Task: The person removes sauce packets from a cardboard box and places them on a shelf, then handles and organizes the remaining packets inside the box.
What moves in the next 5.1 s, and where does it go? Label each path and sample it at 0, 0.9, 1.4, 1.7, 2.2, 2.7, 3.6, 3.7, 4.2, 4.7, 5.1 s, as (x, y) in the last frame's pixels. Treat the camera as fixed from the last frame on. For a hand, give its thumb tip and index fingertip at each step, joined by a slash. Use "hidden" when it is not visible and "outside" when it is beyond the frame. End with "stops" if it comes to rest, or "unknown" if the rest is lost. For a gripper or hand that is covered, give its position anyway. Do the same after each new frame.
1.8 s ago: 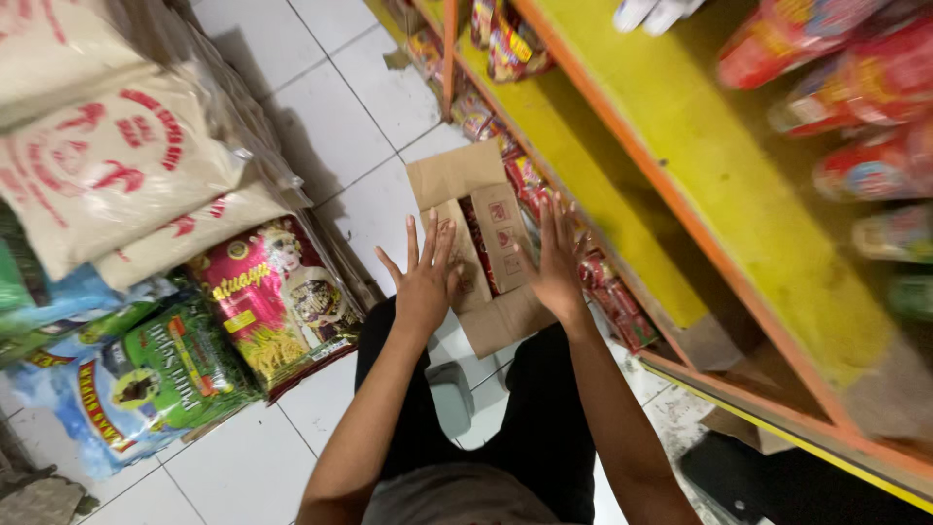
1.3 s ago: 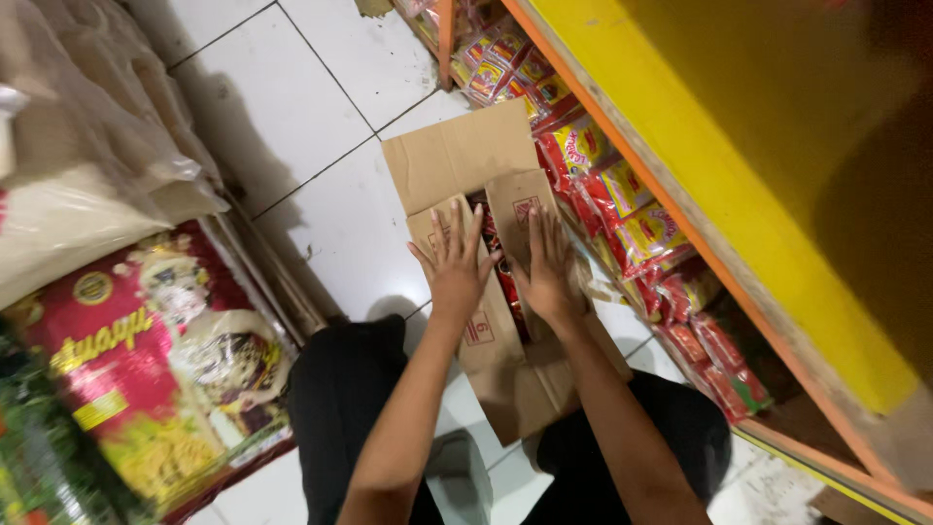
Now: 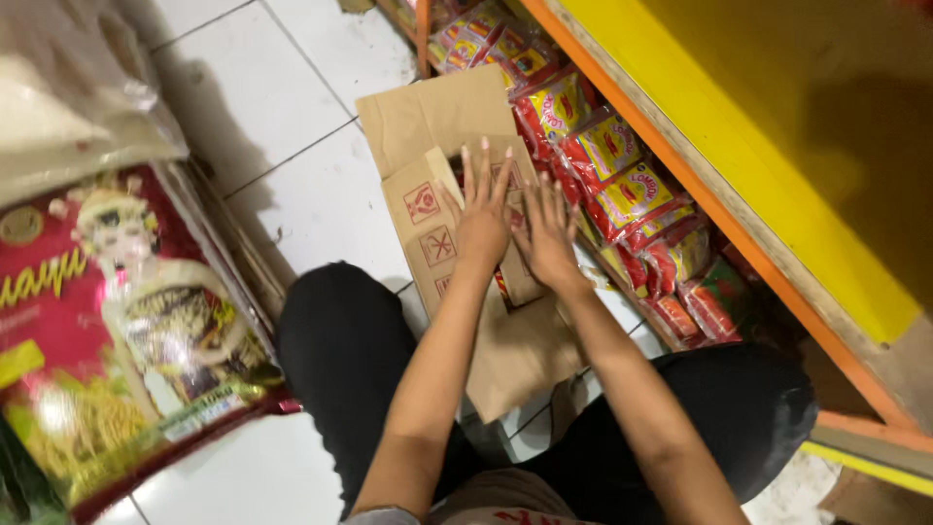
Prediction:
brown cardboard box: (474, 241) (485, 266) (495, 242) (494, 240) (490, 245) (481, 257) (488, 250) stops
red ABC sauce pouch: hidden (514, 230) (514, 230) (514, 230) (514, 230) (514, 230) (508, 217) (507, 218) (505, 247) (521, 251) (580, 208)
left hand: (505, 207)/(509, 153) (390, 262)/(402, 217) (452, 240)/(434, 206) (449, 238)/(432, 207) (428, 248)/(418, 217) (429, 284)/(421, 240) (491, 251)/(478, 215) (489, 248)/(474, 212) (481, 234)/(474, 212) (510, 229)/(522, 223) (559, 177)/(550, 175)
right hand: (513, 229)/(530, 182) (593, 214)/(580, 191) (558, 218)/(572, 179) (561, 216)/(571, 174) (551, 220)/(567, 181) (509, 256)/(527, 211) (510, 231)/(524, 215) (513, 233)/(522, 215) (522, 254)/(510, 234) (539, 243)/(527, 223) (596, 151)/(599, 138)

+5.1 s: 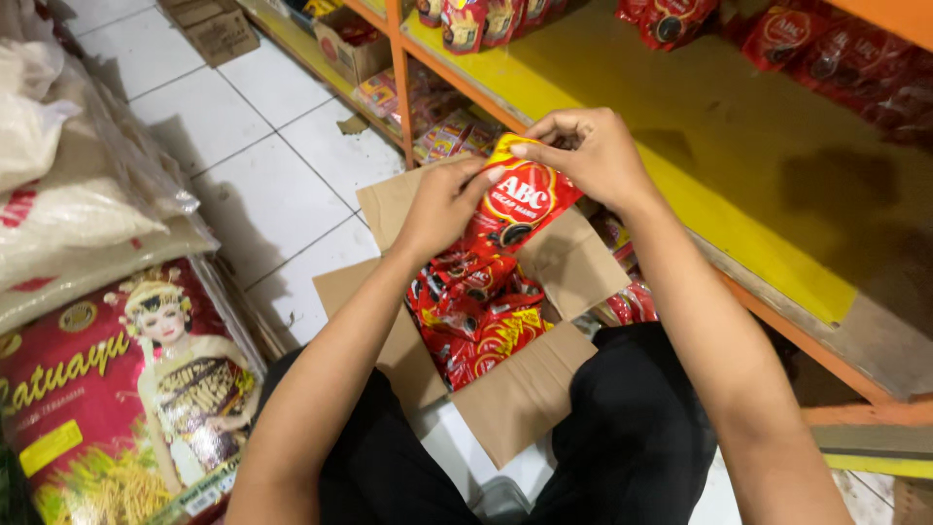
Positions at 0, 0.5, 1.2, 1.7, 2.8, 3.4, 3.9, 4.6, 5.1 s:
red ABC sauce pouch: (520, 197) (427, 154) (358, 151) (484, 156) (514, 108) (492, 108) (487, 88) (562, 56) (564, 36)
left hand: (499, 172)/(496, 176) (386, 141)/(407, 149) (322, 138)/(337, 136) (450, 134)/(465, 131) (473, 98)/(489, 94) (462, 96)/(476, 95) (446, 89)/(460, 107) (496, 87)/(496, 71) (522, 101)/(525, 67)
right hand: (526, 153)/(529, 146) (462, 226)/(468, 176) (395, 307)/(409, 256) (530, 340)/(487, 276) (565, 103)/(541, 111) (530, 125)/(509, 118) (525, 92)/(525, 116) (591, 70)/(585, 74) (547, 76)/(590, 58)

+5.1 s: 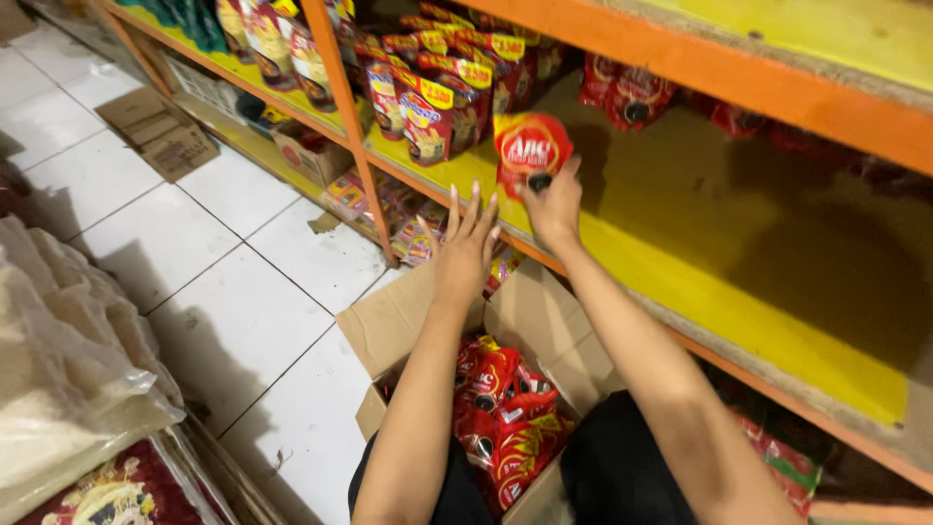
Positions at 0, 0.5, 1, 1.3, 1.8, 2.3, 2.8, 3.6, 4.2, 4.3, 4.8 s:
red ABC sauce pouch: (531, 155) (533, 103) hidden hidden hidden hidden (536, 121) stops
red ABC sauce pouch: hidden hidden hidden hidden hidden (450, 371) (427, 323) (473, 286) (457, 309) (458, 330) (468, 351)
left hand: (498, 229)/(494, 194) (494, 228)/(483, 194) (456, 278)/(440, 242) (434, 338)/(430, 308) (373, 356)/(387, 338) (338, 348)/(363, 334) (358, 306)/(403, 340) (454, 304)/(430, 262) (419, 281)/(422, 261) (429, 288)/(430, 267) (452, 314)/(453, 294)
right hand: (518, 186)/(562, 160) (520, 140)/(570, 113) (541, 186)/(553, 167) (479, 309)/(478, 302) (458, 370)/(446, 341) (444, 351)/(446, 352) (473, 306)/(471, 297) (493, 275)/(485, 259) (478, 287)/(473, 283) (478, 301)/(468, 282) (480, 303)/(474, 290)

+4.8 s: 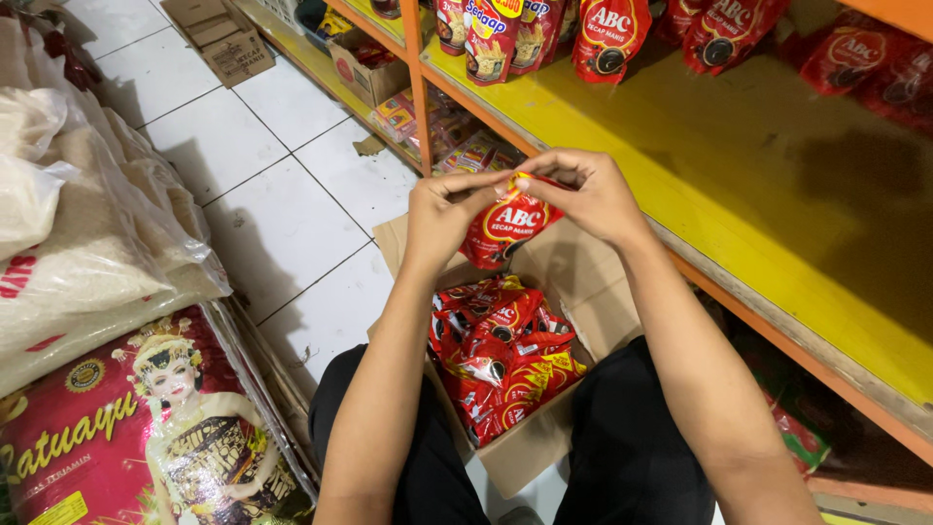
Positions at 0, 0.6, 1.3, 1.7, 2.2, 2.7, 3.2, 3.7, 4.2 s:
red ABC sauce pouch: (512, 222) (514, 209) (563, 42) (565, 24) outside (592, 38) stops
red ABC sauce pouch: hidden hidden hidden hidden hidden hidden hidden (475, 301) (454, 243)
left hand: (501, 189)/(504, 172) (494, 187)/(501, 170) (512, 128)/(512, 122) (535, 137)/(532, 131) (543, 155)/(539, 144) (510, 193)/(510, 174) (463, 234)/(459, 217) (410, 247)/(405, 235) (401, 241)/(396, 244)
right hand: (527, 185)/(523, 175) (539, 199)/(530, 169) (592, 67)/(588, 65) (549, 95)/(590, 83) (564, 66)/(606, 52) (576, 93)/(608, 71) (488, 251)/(491, 234) (467, 306)/(471, 303) (466, 227)/(466, 224)

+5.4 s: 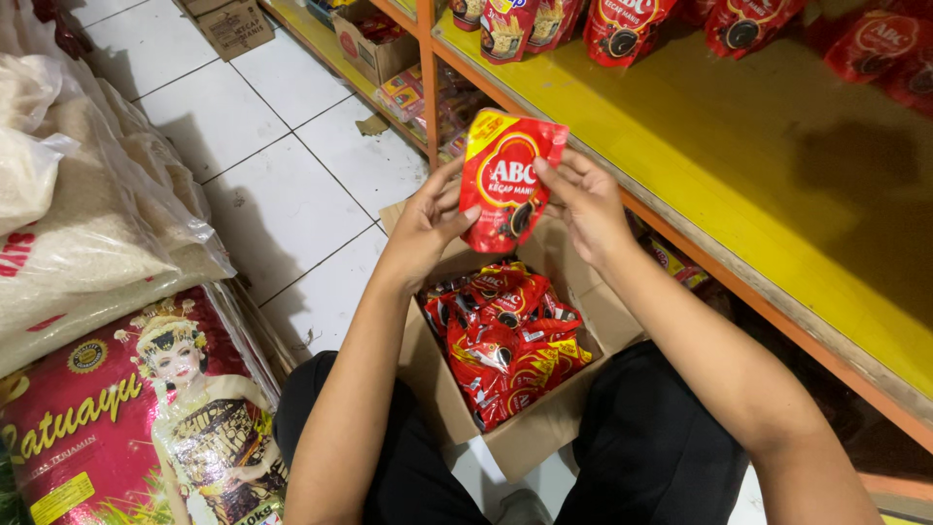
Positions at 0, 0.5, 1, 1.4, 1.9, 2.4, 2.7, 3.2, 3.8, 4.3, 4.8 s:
red ABC sauce pouch: (512, 179) (502, 202) (529, 126) outside outside outside (594, 32) stops
red ABC sauce pouch: hidden hidden hidden hidden hidden hidden hidden hidden hidden (480, 291) (489, 192)
left hand: (480, 214)/(470, 159) (457, 179)/(469, 173) (458, 130)/(470, 120) (490, 126)/(483, 98) (506, 124)/(515, 114) (500, 130)/(511, 115) (484, 156)/(493, 143) (459, 204)/(463, 193) (427, 201)/(437, 190) (433, 222)/(443, 210) (440, 207)/(423, 176)
right hand: (543, 167)/(539, 155) (547, 162)/(537, 171) (538, 145)/(528, 159) (619, 42)/(607, 60) (571, 55)/(636, 32) (572, 52)/(633, 27) (578, 72)/(628, 40) (516, 197)/(512, 187) (498, 272)/(497, 275) (491, 305)/(482, 300) (518, 192)/(521, 186)

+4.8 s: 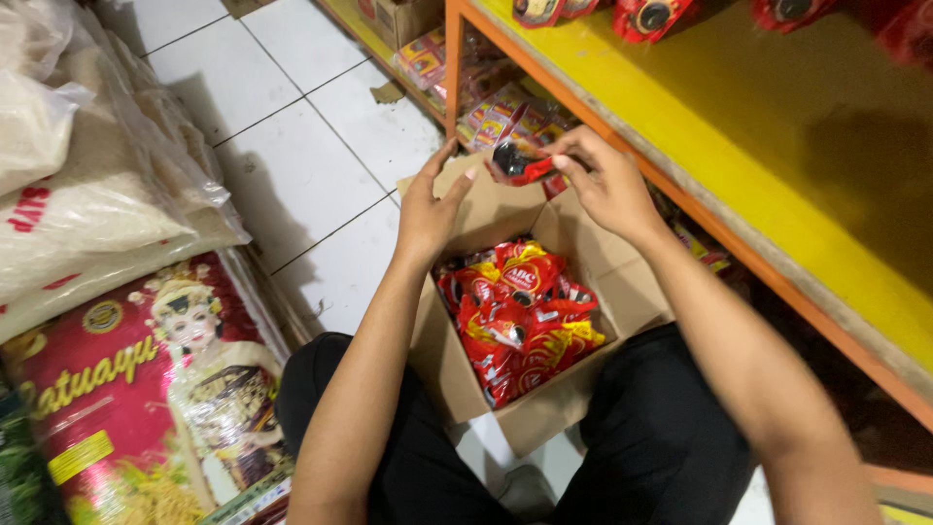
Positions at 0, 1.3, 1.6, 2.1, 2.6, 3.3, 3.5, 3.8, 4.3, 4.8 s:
red ABC sauce pouch: (522, 160) (517, 189) (509, 191) (504, 188) (506, 192) (498, 197) (510, 190) (529, 204) (514, 209) (496, 229)
left hand: (472, 175)/(455, 143) (491, 151)/(505, 148) (484, 148)/(498, 145) (473, 143)/(490, 141) (479, 145)/(499, 144) (465, 138)/(483, 150) (479, 145)/(496, 153) (508, 173)/(516, 164) (508, 184)/(503, 181) (496, 221)/(492, 214)
right hand: (553, 160)/(555, 155) (521, 217)/(516, 176) (519, 219)/(519, 185) (521, 220)/(522, 185) (534, 199)/(536, 176) (517, 214)/(518, 172) (510, 206)/(523, 156) (530, 197)/(535, 189) (524, 216)/(530, 201) (512, 228)/(514, 218)

